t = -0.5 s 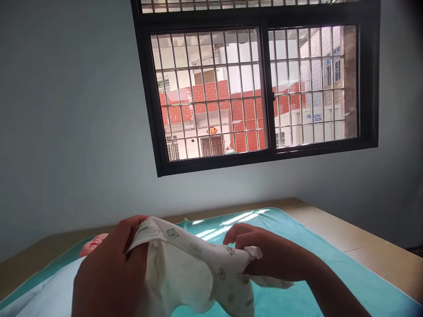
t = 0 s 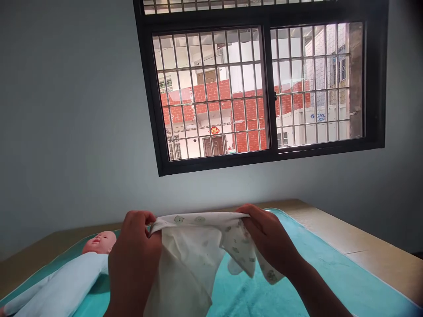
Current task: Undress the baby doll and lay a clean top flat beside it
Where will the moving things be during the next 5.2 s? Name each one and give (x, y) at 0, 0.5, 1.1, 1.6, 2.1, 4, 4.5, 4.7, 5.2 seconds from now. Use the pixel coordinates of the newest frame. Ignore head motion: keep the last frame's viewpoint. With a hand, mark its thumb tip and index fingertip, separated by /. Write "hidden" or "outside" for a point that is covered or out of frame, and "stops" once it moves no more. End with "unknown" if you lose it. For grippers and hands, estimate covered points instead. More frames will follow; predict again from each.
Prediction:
white printed baby top: (198, 255) (209, 264) (219, 270) (211, 258) (211, 301) (214, 258) stops
left hand: (154, 225)/(155, 224) (162, 225)/(171, 217) (170, 227)/(176, 224) (167, 216)/(168, 221) unknown
right hand: (245, 215)/(235, 220) (247, 213)/(240, 216) (233, 233)/(241, 242) (233, 214)/(235, 226) (226, 235)/(226, 240) (218, 224)/(218, 219) (236, 217)/(235, 216) (236, 218)/(235, 215) (237, 217)/(236, 213)

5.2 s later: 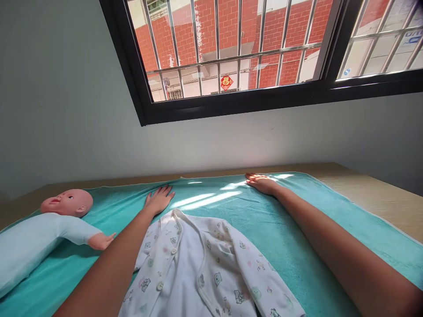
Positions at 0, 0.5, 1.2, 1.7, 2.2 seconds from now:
left hand: (173, 192)/(171, 186) (169, 188)/(167, 185) (169, 185)/(166, 182) (165, 184)/(164, 184) (160, 184)/(157, 187)

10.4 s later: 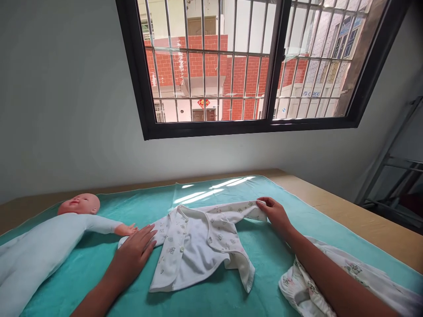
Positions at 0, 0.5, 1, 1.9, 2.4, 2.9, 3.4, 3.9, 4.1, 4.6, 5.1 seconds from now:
left hand: (154, 243)/(158, 233) (167, 249)/(170, 234) (151, 241)/(151, 232) (149, 241)/(150, 233) (149, 241)/(151, 233) (148, 241)/(151, 234) (148, 241)/(151, 234) (148, 240)/(153, 233) (158, 235)/(162, 228) (209, 211)/(210, 205) (216, 212)/(214, 216)
right hand: (259, 203)/(257, 203) (235, 224)/(230, 218) (255, 213)/(253, 211) (258, 205)/(259, 210) (263, 207)/(261, 203) (216, 222)/(206, 227) (216, 219)/(214, 219) (220, 203)/(213, 201) (216, 204)/(213, 206) (213, 208)/(214, 212) (215, 211)/(213, 211)

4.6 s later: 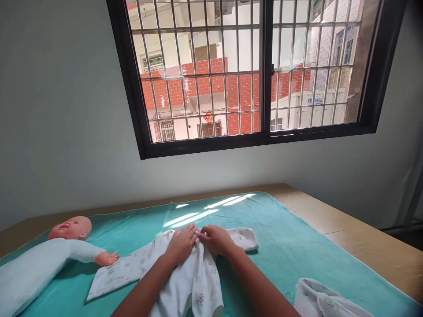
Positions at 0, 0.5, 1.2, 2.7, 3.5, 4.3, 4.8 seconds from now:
white printed baby top: (188, 273) (187, 274) (184, 271) (175, 277) (179, 279) (172, 279) (174, 280)
left hand: (196, 235)/(200, 227) (202, 237)/(201, 242) (189, 239)/(190, 230) outside (152, 301)/(157, 302) (110, 309)/(113, 302) outside
right hand: (199, 233)/(201, 237) (202, 236)/(200, 236) (207, 234)/(199, 231) (235, 288)/(221, 281) (225, 300)/(216, 302) (224, 286)/(222, 285) (229, 291)/(222, 273)

